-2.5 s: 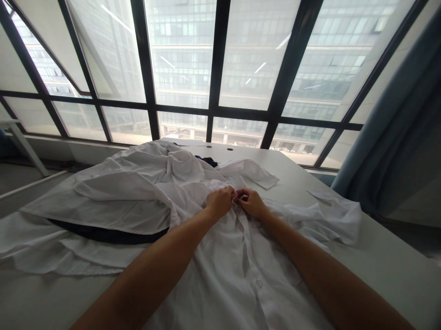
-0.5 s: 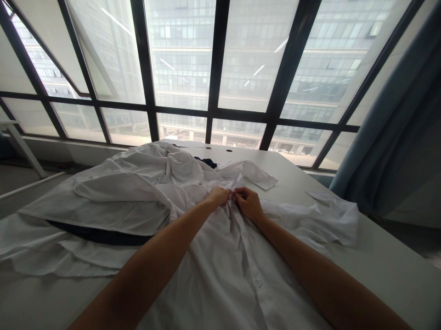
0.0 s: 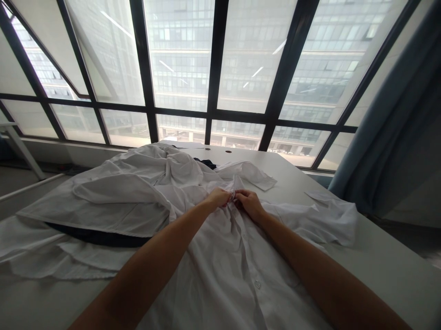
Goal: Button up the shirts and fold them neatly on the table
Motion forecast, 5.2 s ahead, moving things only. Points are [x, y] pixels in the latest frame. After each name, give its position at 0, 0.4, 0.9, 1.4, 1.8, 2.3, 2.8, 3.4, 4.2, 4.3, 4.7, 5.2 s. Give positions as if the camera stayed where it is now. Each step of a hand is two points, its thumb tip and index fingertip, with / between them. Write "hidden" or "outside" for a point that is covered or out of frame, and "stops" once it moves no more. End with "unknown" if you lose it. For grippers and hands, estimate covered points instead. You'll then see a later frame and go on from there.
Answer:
left hand: [232, 194]/[229, 200] [232, 195]/[229, 200] [230, 197]/[231, 200] [230, 197]/[229, 202] [230, 196]/[229, 202] [230, 196]/[231, 198] [240, 208]/[242, 208] [228, 193]/[225, 195] [224, 193]/[221, 193] [224, 189]/[223, 190] [222, 180]/[217, 192] [217, 185]/[214, 193]
right hand: [235, 196]/[233, 195] [234, 197]/[233, 195] [235, 199]/[232, 195] [233, 199]/[232, 197] [233, 198]/[233, 199] [235, 199]/[233, 198] [238, 187]/[236, 192] [249, 193]/[246, 186] [254, 198]/[249, 186] [255, 199]/[249, 188] [257, 195]/[254, 186] [254, 190]/[255, 183]

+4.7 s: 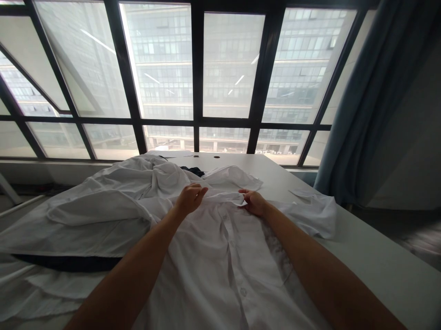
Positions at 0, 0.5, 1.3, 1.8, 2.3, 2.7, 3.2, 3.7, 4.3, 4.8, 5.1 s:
left hand: [206, 188]/[202, 200] [203, 193]/[201, 201] [202, 195]/[208, 193] [202, 193]/[203, 188] [202, 199]/[203, 196] [198, 197]/[201, 185] [205, 199]/[204, 189] [205, 199]/[205, 188] [206, 205]/[219, 198] [210, 211]/[216, 203] [208, 208]/[209, 200]
right hand: [243, 199]/[240, 190] [239, 194]/[240, 187] [235, 192]/[236, 193] [239, 198]/[236, 190] [240, 199]/[239, 189] [239, 203]/[235, 190] [240, 203]/[236, 195] [237, 199]/[235, 196] [234, 195]/[235, 196] [235, 202]/[225, 201] [237, 206]/[227, 204]

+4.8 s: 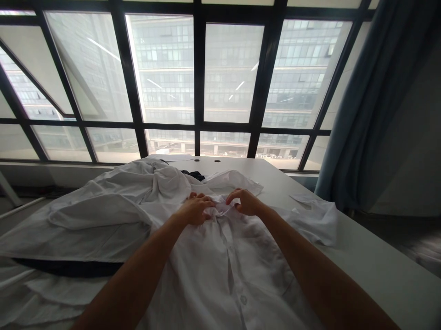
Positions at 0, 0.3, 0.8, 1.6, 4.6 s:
white button-up shirt: [232, 270] [232, 270] [232, 268] [230, 268] [216, 271]
left hand: [211, 216]/[216, 208] [209, 213]/[209, 205] [208, 190]/[207, 195] [209, 218]/[204, 213] [150, 194]/[147, 187]
right hand: [235, 207]/[226, 206] [237, 211]/[227, 209] [234, 194]/[238, 198] [241, 207]/[242, 204] [245, 198]/[244, 200]

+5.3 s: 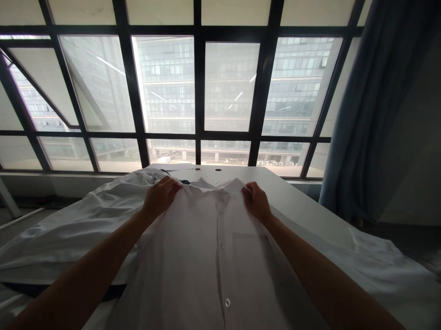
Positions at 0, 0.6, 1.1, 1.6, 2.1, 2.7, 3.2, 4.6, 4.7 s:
white button-up shirt: [223, 275] [221, 274] [218, 267] [217, 265] [220, 279] [222, 305] [220, 275] [223, 312] [223, 316]
left hand: [180, 184]/[178, 186] [200, 204]/[198, 204] [195, 195]/[196, 195] [196, 195]/[197, 200] [204, 215]/[203, 201] [185, 282]/[185, 255] [191, 244]/[191, 231] outside outside
right hand: [244, 188]/[244, 187] [229, 202]/[230, 199] [229, 202]/[227, 201] [228, 201]/[227, 202] [224, 212]/[226, 202] [247, 276]/[247, 251] [241, 247]/[242, 231] outside outside

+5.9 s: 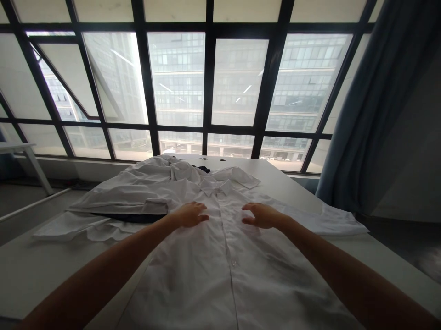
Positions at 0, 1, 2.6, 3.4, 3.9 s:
white button-up shirt: [228, 255] [230, 244] [228, 244] stops
left hand: [210, 217]/[209, 211] [191, 196]/[190, 189] [191, 214]/[189, 208] [210, 230]/[219, 229] [217, 224]/[225, 221]
right hand: [243, 220]/[242, 209] [276, 203]/[280, 200] [224, 209]/[225, 201] stops

